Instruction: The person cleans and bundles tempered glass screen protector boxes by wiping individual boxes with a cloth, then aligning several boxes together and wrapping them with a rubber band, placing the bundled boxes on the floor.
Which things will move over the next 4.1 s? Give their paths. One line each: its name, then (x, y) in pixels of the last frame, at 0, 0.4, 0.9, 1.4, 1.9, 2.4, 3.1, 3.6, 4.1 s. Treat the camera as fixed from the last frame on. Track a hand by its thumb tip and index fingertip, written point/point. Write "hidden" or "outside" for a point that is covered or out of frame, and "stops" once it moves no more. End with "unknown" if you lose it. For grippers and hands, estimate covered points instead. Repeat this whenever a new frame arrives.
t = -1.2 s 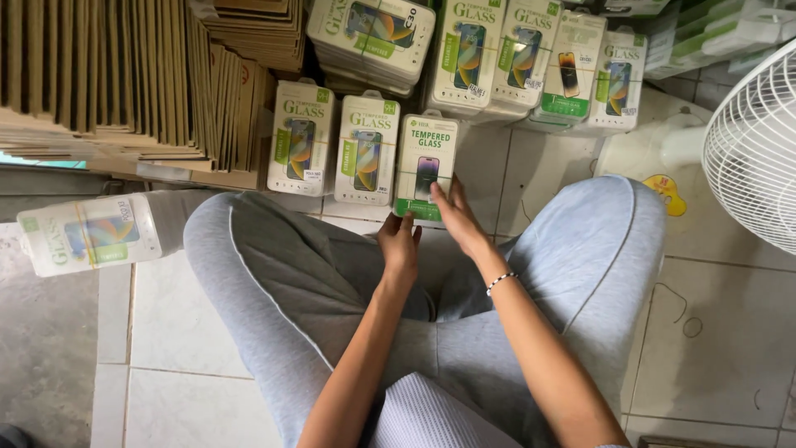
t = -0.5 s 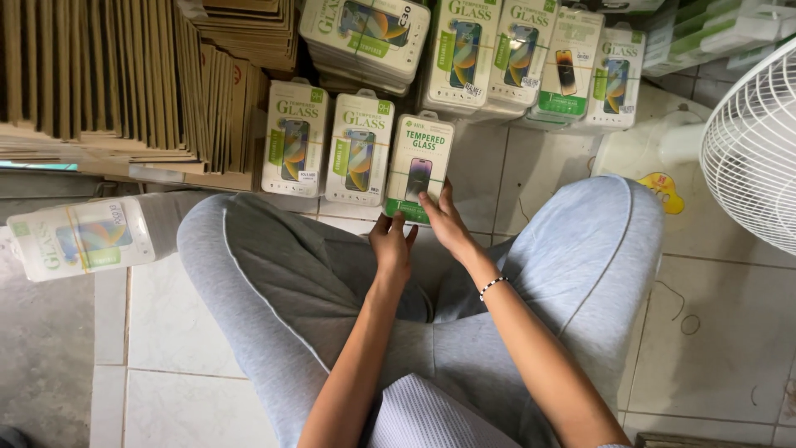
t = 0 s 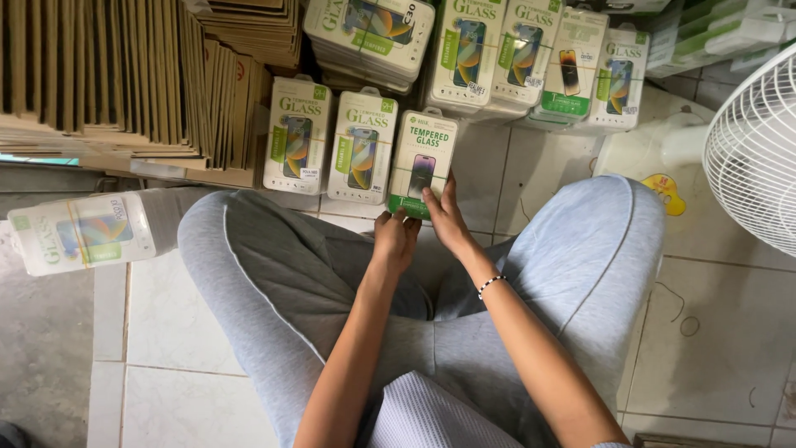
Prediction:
bundle of green-and-white tempered glass boxes with purple phone picture: (423, 167) (426, 170) (421, 184) (419, 190) (426, 196) (426, 176) (426, 176) (419, 183) (423, 174)
left hand: (402, 206)/(408, 199) (407, 208)/(410, 198) (376, 229)/(403, 234) (362, 202)/(380, 182) (375, 204)/(393, 186) (471, 218)/(506, 224) (372, 220)/(379, 221) (384, 213)/(400, 200) (409, 236)/(421, 227)
right hand: (426, 190)/(445, 164) (471, 172)/(430, 172) (462, 174)/(420, 172) (455, 154)/(420, 158) (441, 166)/(425, 172) (472, 244)/(471, 187) (510, 176)/(504, 156) (454, 197)/(438, 194) (604, 255)/(629, 211)

